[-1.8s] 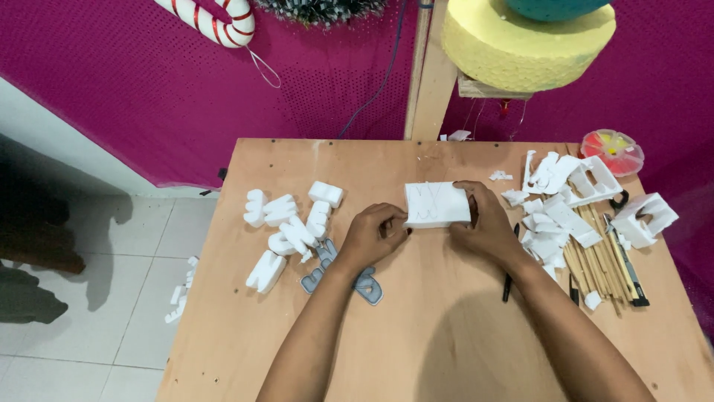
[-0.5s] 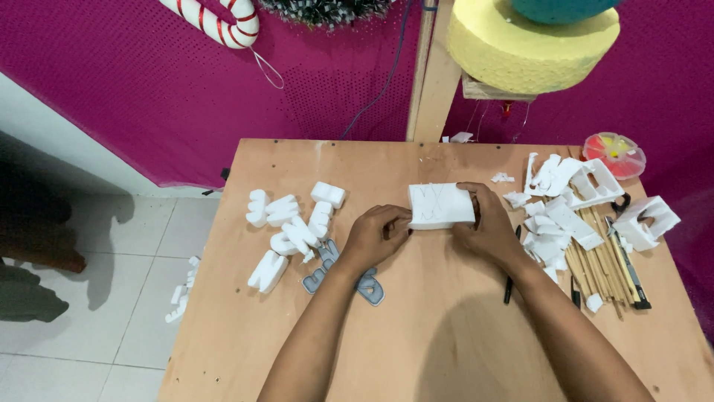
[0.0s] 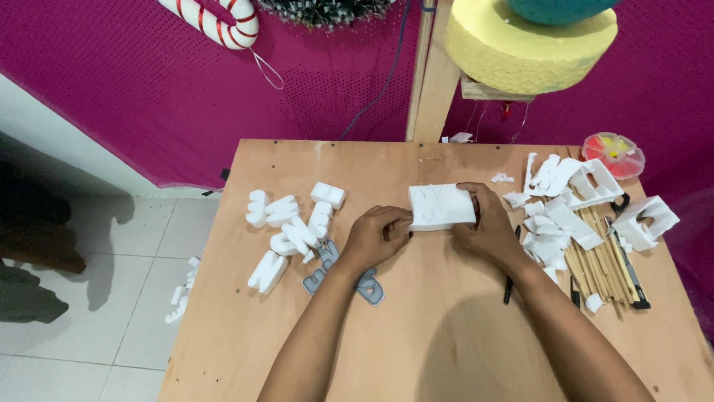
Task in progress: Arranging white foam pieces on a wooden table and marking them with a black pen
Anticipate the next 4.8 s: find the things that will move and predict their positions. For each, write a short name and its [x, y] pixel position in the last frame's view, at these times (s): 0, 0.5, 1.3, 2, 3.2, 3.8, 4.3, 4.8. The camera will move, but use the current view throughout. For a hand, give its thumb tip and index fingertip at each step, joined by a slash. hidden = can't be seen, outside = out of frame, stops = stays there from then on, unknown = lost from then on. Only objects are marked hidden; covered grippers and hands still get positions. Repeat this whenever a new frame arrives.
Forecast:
left hand: [405, 233]/[412, 219] [406, 234]/[411, 218] [407, 234]/[410, 221] [410, 235]/[403, 216] [415, 232]/[408, 187] [415, 227]/[408, 185] [418, 226]/[408, 185] [418, 221]/[408, 182]

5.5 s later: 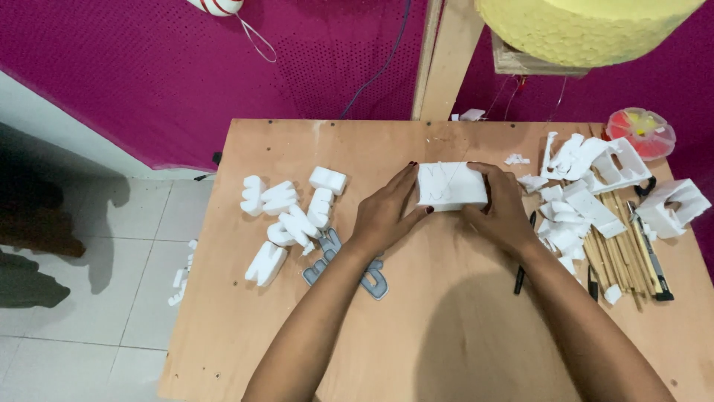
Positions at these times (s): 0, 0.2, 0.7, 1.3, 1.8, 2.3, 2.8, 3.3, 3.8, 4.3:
left hand: [428, 209]/[416, 167] [429, 211]/[416, 172] [417, 209]/[418, 199] [417, 209]/[422, 200] [418, 211]/[423, 203] [417, 213]/[424, 206] [419, 216]/[425, 210] [420, 219]/[424, 214] [421, 216]/[426, 210] [421, 213]/[425, 207]
right hand: [470, 212]/[470, 166] [470, 213]/[470, 166] [470, 212]/[474, 166] [474, 213]/[477, 168] [473, 215]/[478, 170] [474, 216]/[480, 171] [473, 218]/[482, 173] [474, 220]/[482, 175] [475, 217]/[481, 173] [476, 214]/[482, 169]

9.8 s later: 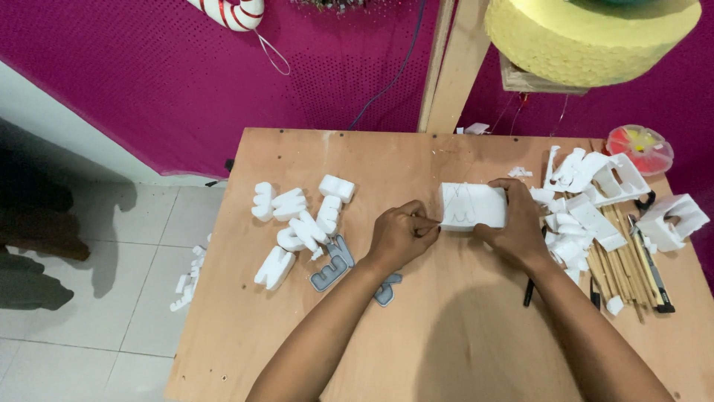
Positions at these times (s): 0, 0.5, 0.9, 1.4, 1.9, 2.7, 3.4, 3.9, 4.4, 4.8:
left hand: [435, 230]/[437, 225] [435, 232]/[436, 228] [436, 233]/[436, 230] [439, 235]/[438, 232] [438, 238]/[438, 234] [440, 239]/[440, 238] [441, 242]/[440, 239] stops

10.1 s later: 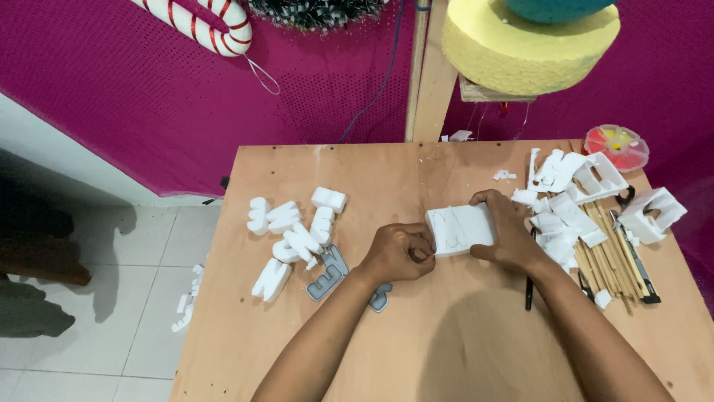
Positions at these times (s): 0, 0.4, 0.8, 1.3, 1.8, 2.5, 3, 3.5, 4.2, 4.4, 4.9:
left hand: [434, 256]/[428, 258] [436, 258]/[430, 258] [437, 261]/[431, 259] [438, 262]/[420, 257] [439, 266]/[418, 219] [439, 261]/[418, 216] [441, 258]/[416, 216] [442, 255]/[416, 214] [440, 255]/[415, 214] [443, 257]/[416, 215] [442, 260]/[419, 218]

